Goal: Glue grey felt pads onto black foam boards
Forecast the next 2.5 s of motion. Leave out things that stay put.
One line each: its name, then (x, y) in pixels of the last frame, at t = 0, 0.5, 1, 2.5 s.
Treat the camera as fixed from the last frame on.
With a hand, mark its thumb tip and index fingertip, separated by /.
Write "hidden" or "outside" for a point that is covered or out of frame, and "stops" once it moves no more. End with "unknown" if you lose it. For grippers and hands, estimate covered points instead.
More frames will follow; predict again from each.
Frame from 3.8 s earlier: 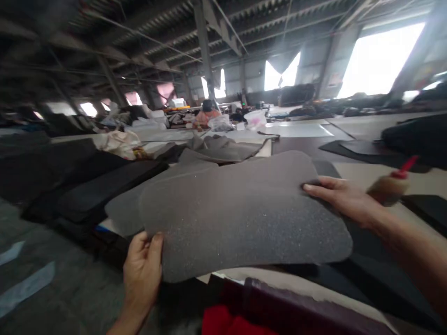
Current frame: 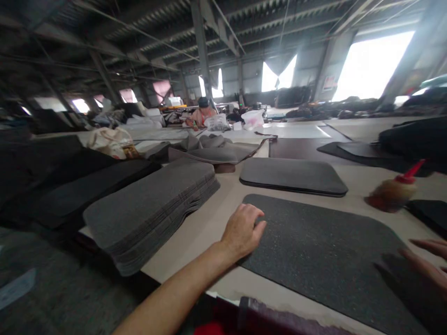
grey felt pad: (328, 256) (306, 254) (310, 252) (313, 149)
left hand: (261, 223)/(261, 216) (286, 231)/(278, 210) (286, 229)/(278, 209) (243, 167)/(248, 166)

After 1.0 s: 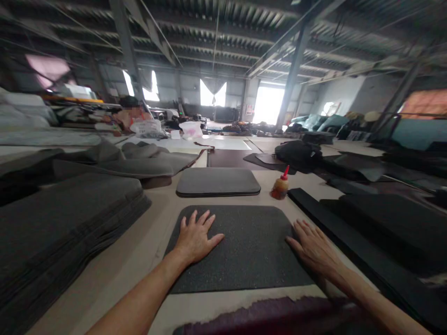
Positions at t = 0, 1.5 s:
grey felt pad: (241, 247) (231, 160)
left hand: (222, 233)/(215, 216) (171, 181)/(179, 179)
right hand: (286, 238)/(290, 223) (268, 165)/(268, 170)

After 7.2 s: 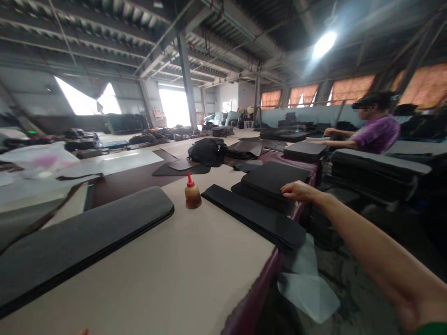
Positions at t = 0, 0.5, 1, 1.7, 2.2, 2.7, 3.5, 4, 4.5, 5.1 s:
black foam board: (276, 177) (277, 177) (263, 201) outside outside outside outside stops
glue bottle with red nozzle: (192, 195) (192, 195) (192, 195) (192, 195) (192, 195) (192, 195) (192, 195) (182, 208) (166, 229) outside
right hand: (284, 196)/(283, 198) (289, 194)/(277, 190) (276, 190)/(271, 188) outside (211, 307)/(208, 282) (204, 298)/(201, 276) (208, 224)/(206, 220) unknown

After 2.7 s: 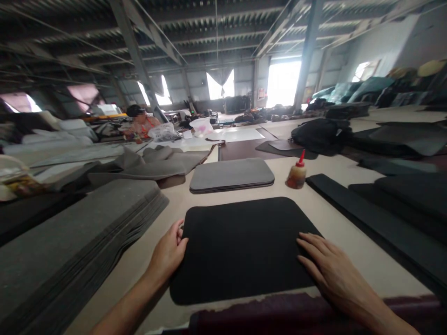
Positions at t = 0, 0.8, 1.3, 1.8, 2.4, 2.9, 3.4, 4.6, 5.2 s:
glue bottle with red nozzle: (297, 175) (297, 175) (289, 181) (278, 189) (223, 245) (212, 254) (200, 259) (226, 192) (303, 185)
left hand: (186, 237)/(184, 220) (249, 284)/(245, 248) (249, 269)/(245, 237) (253, 273)/(245, 241) (266, 297)/(255, 257) (264, 296)/(253, 247) (264, 293)/(255, 247) (268, 298)/(254, 253) (237, 263)/(231, 241)
right hand: (299, 256)/(294, 240) (319, 203)/(314, 199) unknown

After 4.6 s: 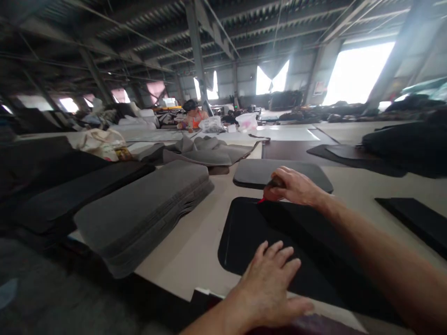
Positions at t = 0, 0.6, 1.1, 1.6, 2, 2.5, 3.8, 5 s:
glue bottle with red nozzle: (277, 190) (392, 206) (432, 229) outside outside (302, 261) hidden (363, 187)
long black strip: (418, 219) (418, 219) (418, 219) (418, 219) (418, 219) (418, 219) (418, 219) outside
left hand: (324, 315)/(304, 262) (282, 264)/(276, 241) (275, 258)/(261, 223) (275, 256)/(261, 221) (266, 237)/(262, 220) (252, 217)/(260, 213) (222, 217)/(220, 213) (225, 219)/(223, 218)
right hand: (275, 189)/(275, 182) (381, 201)/(386, 196) (424, 223)/(423, 215) outside outside (304, 258)/(305, 245) unknown

